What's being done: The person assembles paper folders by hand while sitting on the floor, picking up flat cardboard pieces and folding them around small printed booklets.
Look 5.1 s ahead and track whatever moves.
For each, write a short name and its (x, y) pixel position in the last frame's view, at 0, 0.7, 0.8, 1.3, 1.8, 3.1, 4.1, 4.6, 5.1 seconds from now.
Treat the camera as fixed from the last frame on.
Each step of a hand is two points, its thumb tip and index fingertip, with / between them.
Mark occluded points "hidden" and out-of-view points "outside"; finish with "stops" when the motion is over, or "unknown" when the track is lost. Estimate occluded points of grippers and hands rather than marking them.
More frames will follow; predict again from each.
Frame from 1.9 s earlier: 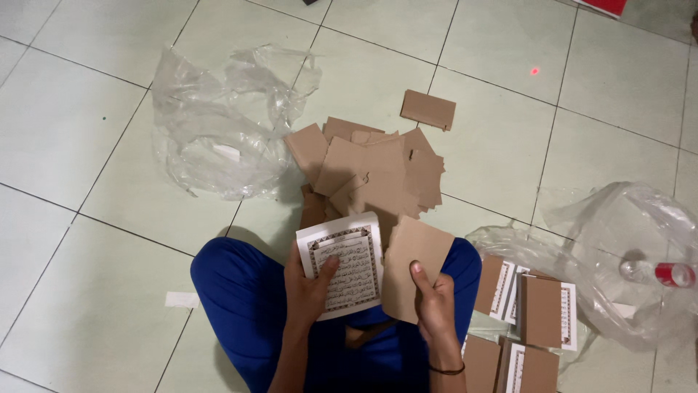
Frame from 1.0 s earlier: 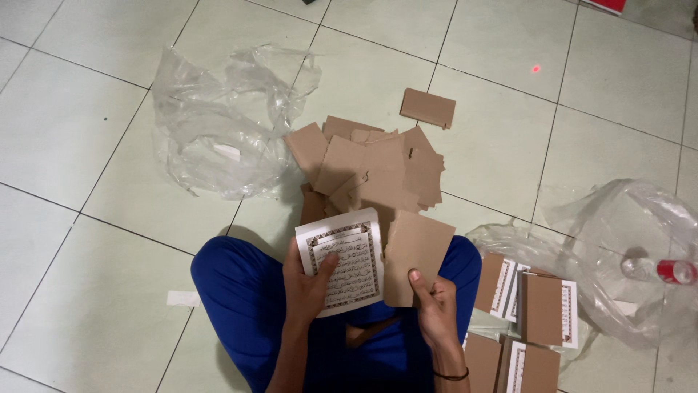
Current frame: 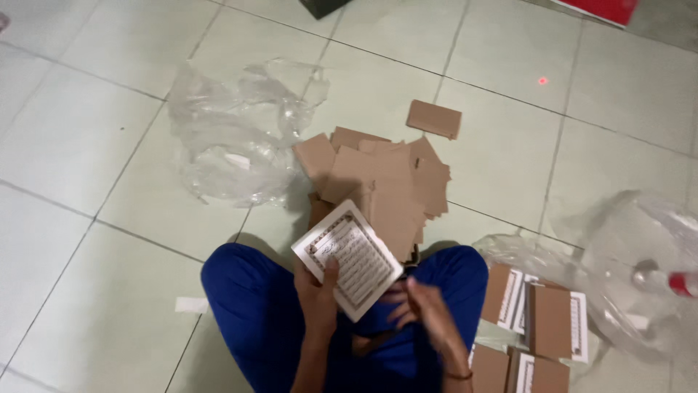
white printed booklet: (348, 259) (469, 319) (483, 331) outside outside outside hidden hidden hidden
white printed booklet: (561, 322) (561, 322) (561, 322) (561, 322) (561, 322) (566, 321) (553, 318) (404, 289) (383, 282)
brown cardboard sheet: (552, 321) (552, 321) (552, 321) (552, 321) (552, 321) (560, 313) (558, 321) (417, 287) (395, 279)
left hand: (336, 266)/(323, 253) (469, 338)/(455, 309) (481, 345)/(469, 315) outside outside (476, 318)/(480, 308) (464, 324)/(465, 317) (400, 280)/(397, 267) (377, 274)/(376, 254)
right hand: (410, 284)/(398, 292) (467, 363)/(476, 357) (462, 372)/(471, 367) outside outside (535, 338)/(566, 317) (572, 346)/(569, 336) (428, 294)/(441, 268) (381, 300)/(412, 255)

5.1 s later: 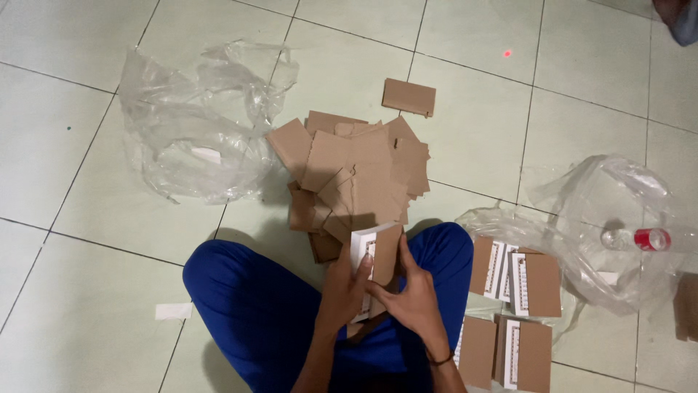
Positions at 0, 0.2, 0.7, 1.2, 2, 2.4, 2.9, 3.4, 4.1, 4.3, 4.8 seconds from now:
white printed booklet: (374, 270) (370, 270) (360, 270) (353, 264) (359, 267) (356, 269) (356, 272) (358, 275) (357, 283) (355, 283) (354, 289)
brown cardboard sheet: (386, 265) (384, 268) (415, 275) (404, 257) (423, 247) (424, 247) (426, 246) (431, 249) (448, 276) (445, 276) (440, 281)
left hand: (368, 263)/(365, 242) (373, 262)/(370, 236) (362, 261)/(349, 252) (348, 252)/(336, 246) (348, 255)/(338, 246) (346, 257)/(335, 248) (346, 259)/(336, 250) (347, 263)/(338, 252) (355, 274)/(339, 247) (349, 277)/(337, 246) (345, 277)/(339, 260)
right hand: (374, 288)/(401, 239) (369, 290)/(395, 236) (422, 253)/(438, 276) (389, 296)/(388, 280) (419, 276)/(420, 271) (419, 276)/(425, 264) (422, 276)/(430, 260) (425, 276)/(428, 257) (408, 270)/(417, 266) (411, 268)/(418, 268) (418, 270)/(417, 262)

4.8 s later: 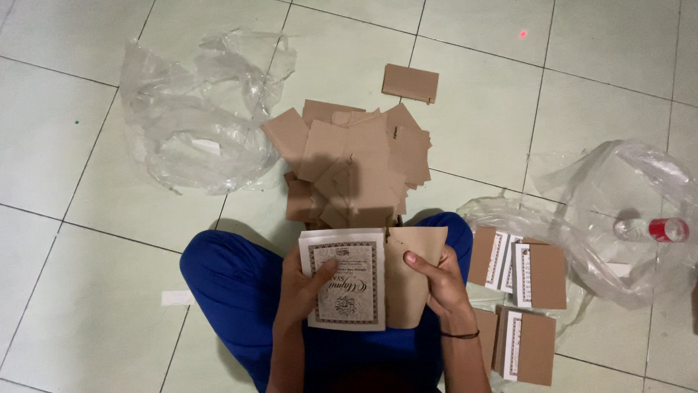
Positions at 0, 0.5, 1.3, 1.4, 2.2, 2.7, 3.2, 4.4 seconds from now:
white printed booklet: (345, 279) (334, 268) (364, 253) (357, 253) (345, 245) (342, 246) (338, 263) (333, 266)
brown cardboard sheet: (413, 274) (407, 254) (401, 254) (397, 232) (359, 218) (359, 218) hidden hidden
brown cardboard sheet: hidden hidden (380, 247) (371, 247) (360, 241) (383, 237) (393, 261) (397, 263)
left hand: (334, 267)/(330, 251) (328, 270)/(317, 258) (336, 283)/(322, 235) (335, 262)/(334, 232) (343, 248)/(336, 260) (335, 251)/(328, 256) (339, 256)/(321, 250) (328, 257)/(316, 249)
right hand: (408, 261)/(408, 253) (415, 250)/(408, 234) (399, 288)/(401, 228) (395, 288)/(401, 241) (380, 282)/(384, 255) (377, 259)/(382, 243) (399, 245)/(421, 271) (403, 247)/(394, 241)

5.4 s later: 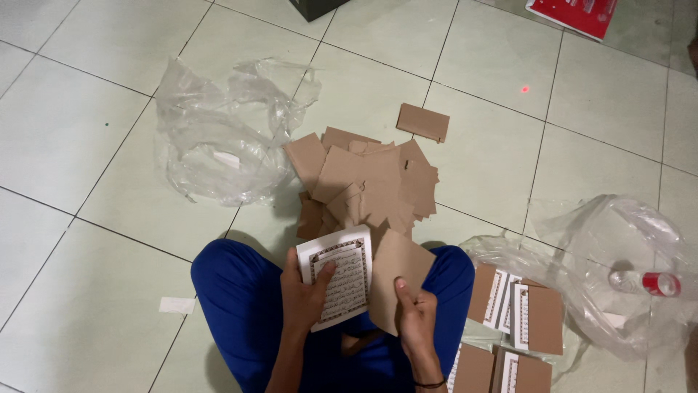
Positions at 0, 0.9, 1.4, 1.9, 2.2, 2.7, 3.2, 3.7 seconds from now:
white printed booklet: (336, 277) (331, 274) (320, 275) (294, 271) (327, 274) (366, 271) outside outside
brown cardboard sheet: (399, 279) (408, 275) (403, 275) (384, 229) (388, 226) (388, 226) hidden hidden
left hand: (333, 268)/(317, 268) (325, 266)/(311, 258) (310, 269)/(294, 259) (272, 262)/(257, 249) (312, 258)/(302, 250) (375, 297)/(370, 283) outside outside
right hand: (401, 286)/(409, 312) (402, 293)/(397, 302) (403, 294)/(395, 284) (392, 250)/(391, 267) (388, 274)/(385, 255) (363, 333)/(373, 302) outside outside

